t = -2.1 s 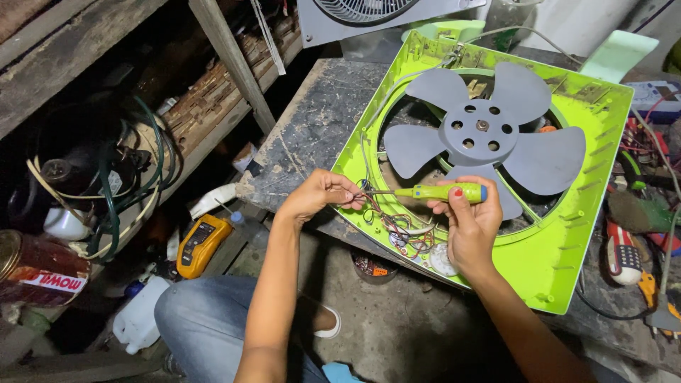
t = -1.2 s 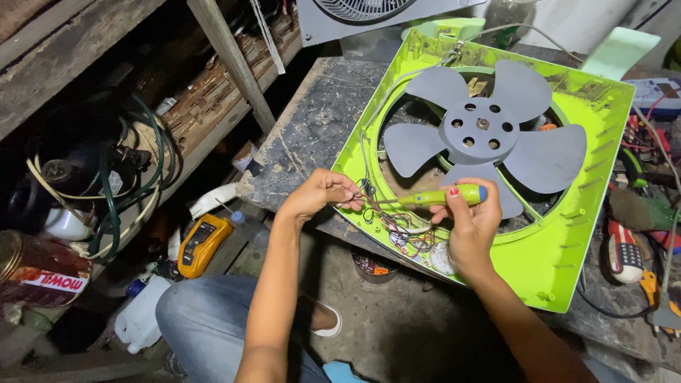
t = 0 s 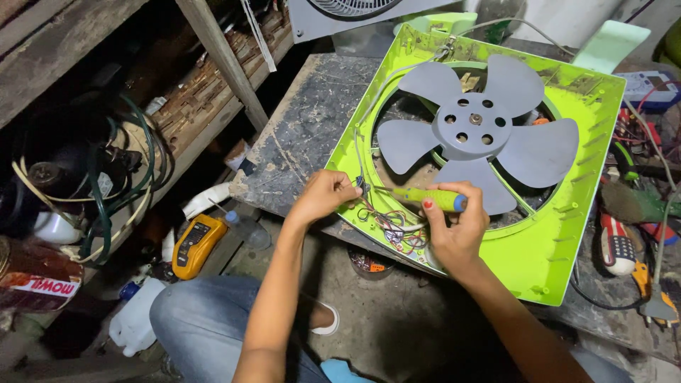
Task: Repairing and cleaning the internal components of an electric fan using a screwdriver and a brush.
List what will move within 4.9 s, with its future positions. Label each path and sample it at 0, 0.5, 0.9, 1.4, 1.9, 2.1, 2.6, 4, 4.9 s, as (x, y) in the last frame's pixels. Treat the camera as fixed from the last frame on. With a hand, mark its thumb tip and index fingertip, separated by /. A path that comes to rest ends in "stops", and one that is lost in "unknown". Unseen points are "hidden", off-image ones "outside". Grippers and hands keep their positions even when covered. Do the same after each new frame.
right hand: (427, 197)/(441, 190) (416, 200)/(430, 189) (415, 200)/(429, 190) stops

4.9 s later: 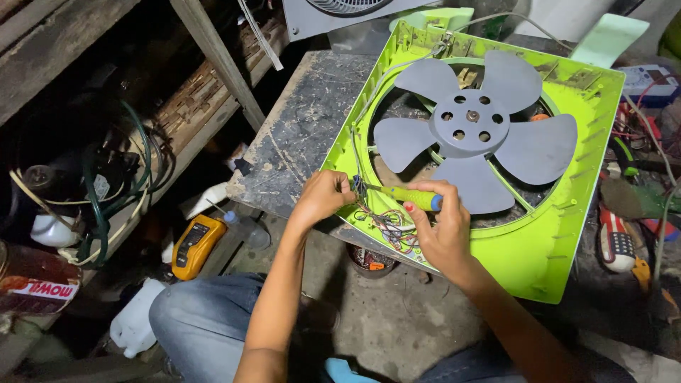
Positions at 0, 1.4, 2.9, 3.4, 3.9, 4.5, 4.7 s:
green screwdriver with blue cap: (410, 196) (420, 193) (424, 185) (429, 184) (430, 187) (426, 190) (433, 185)
left hand: (356, 200)/(347, 200) (342, 195)/(348, 172) (348, 197)/(349, 181) (353, 194)/(352, 192) stops
right hand: (408, 200)/(421, 190) (428, 195)/(438, 182) (441, 180)/(446, 173) (448, 178)/(451, 170) (446, 184)/(455, 174) (437, 189)/(449, 177) (448, 185)/(457, 174)

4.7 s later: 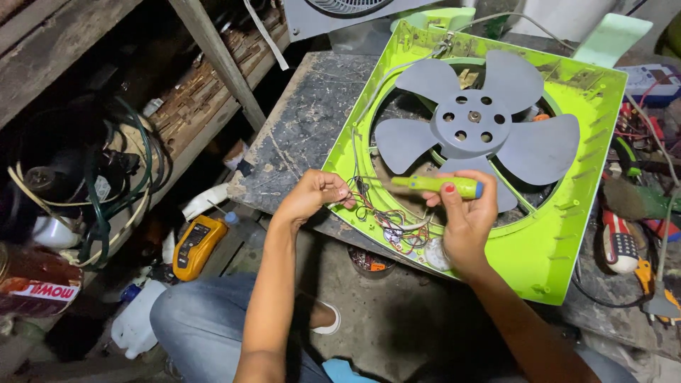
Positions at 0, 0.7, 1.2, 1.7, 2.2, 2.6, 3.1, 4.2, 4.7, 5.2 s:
right hand: (449, 186)/(459, 174) (438, 190)/(445, 177) (459, 178)/(465, 170) (437, 185)/(447, 175) (442, 185)/(456, 171) (439, 189)/(451, 177) (439, 187)/(448, 175) (433, 197)/(444, 183) (437, 194)/(448, 179) (436, 196)/(449, 185)

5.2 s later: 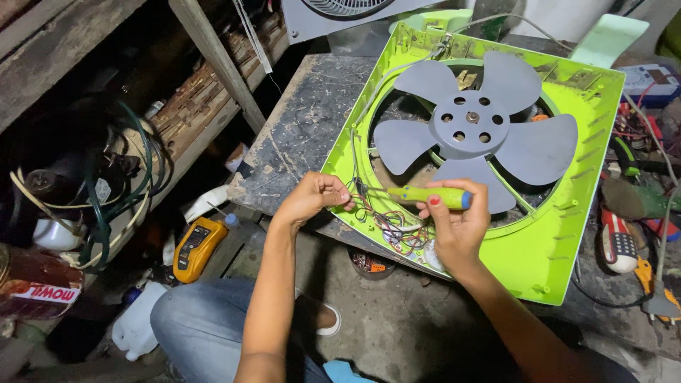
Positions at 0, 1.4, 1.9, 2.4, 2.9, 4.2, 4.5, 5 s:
green screwdriver with blue cap: (428, 196) (580, 238) outside outside (619, 229) hidden hidden hidden
green brush with red handle tip: (643, 202) (643, 202) (643, 202) (643, 202) (643, 202) outside (631, 215) (483, 251)
bundle of thin fan wires: (388, 221) (388, 226) (389, 226) (406, 232) (407, 233) stops
left hand: (355, 199)/(353, 198) (359, 207)/(366, 184) (359, 206)/(367, 184) (414, 240)/(408, 223) (401, 232)/(396, 226) (400, 234)/(398, 229) (400, 228)/(394, 227) (397, 248)/(394, 217)
right hand: (435, 196)/(448, 185) (608, 221)/(615, 218) outside outside (618, 242)/(633, 245) outside (672, 202)/outside (497, 274)/(484, 241)

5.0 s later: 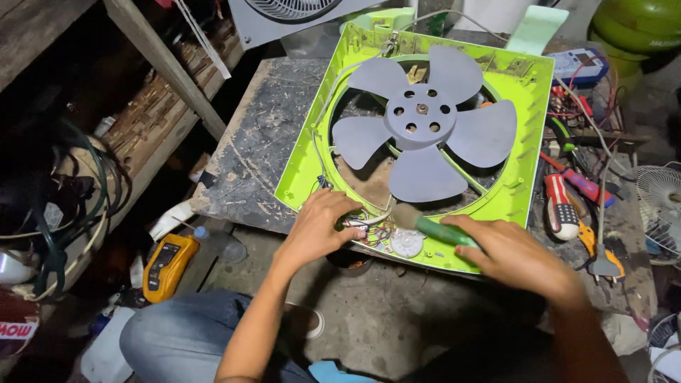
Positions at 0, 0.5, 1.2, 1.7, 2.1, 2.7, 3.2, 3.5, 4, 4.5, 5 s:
green brush with red handle tip: (445, 233) (446, 224) (462, 202) (407, 216) (406, 214) (402, 228) (434, 220) (438, 219) (446, 231) (447, 229) (457, 225)
left hand: (366, 239)/(360, 209) (357, 233)/(360, 212) (352, 224)/(356, 227) (354, 226)/(356, 225) (355, 225)/(357, 225) (355, 225)/(358, 226) (352, 224)/(360, 223) (351, 223)/(360, 222) (352, 221)/(360, 223) (355, 227)/(358, 227) (349, 223)/(360, 225)
right hand: (459, 252)/(446, 223) (490, 247)/(456, 217) (477, 206)/(481, 160) (413, 222)/(413, 213) (417, 221)/(413, 212) (412, 238)/(410, 235) (445, 219)/(444, 214) (454, 227)/(451, 221) (466, 246)/(465, 239) (468, 243)/(466, 236) (480, 241)/(481, 231)

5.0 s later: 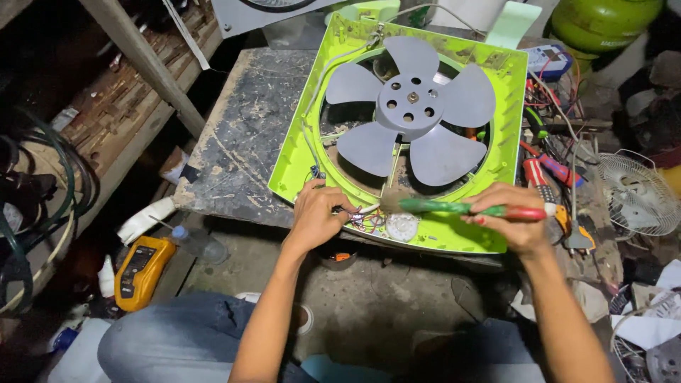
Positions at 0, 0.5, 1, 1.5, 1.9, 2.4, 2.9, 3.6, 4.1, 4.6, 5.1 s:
green brush with red handle tip: (452, 207) (481, 201) (500, 200) (465, 209) (407, 216) (441, 216) (375, 216) (323, 153) (308, 89) (369, 197) (511, 197)
grey five-blade fan propeller: (413, 98) (412, 98) (412, 98) (412, 97) (408, 97) (408, 97) (403, 97) (387, 96) (398, 97) (391, 99) (414, 100)
lime green fan housing: (408, 134) (407, 134) (407, 134) (408, 133) (407, 134) (407, 135) (405, 136) (392, 132) (395, 134) (397, 136) (405, 135)
left hand: (344, 212)/(355, 213) (343, 213)/(353, 213) (344, 213)/(354, 214) (343, 213)/(354, 214) (349, 215)/(352, 214) (346, 215)/(351, 215) (350, 218)/(349, 215) (338, 212)/(333, 216) stops
right hand: (473, 221)/(475, 212) (507, 207)/(501, 195) (520, 205)/(519, 195) (485, 217)/(487, 208) (416, 238)/(415, 235) (457, 227)/(458, 223) (384, 233)/(381, 232) (319, 149)/(328, 151) (304, 88)/(307, 91) (371, 203)/(368, 202) (527, 196)/(530, 195)

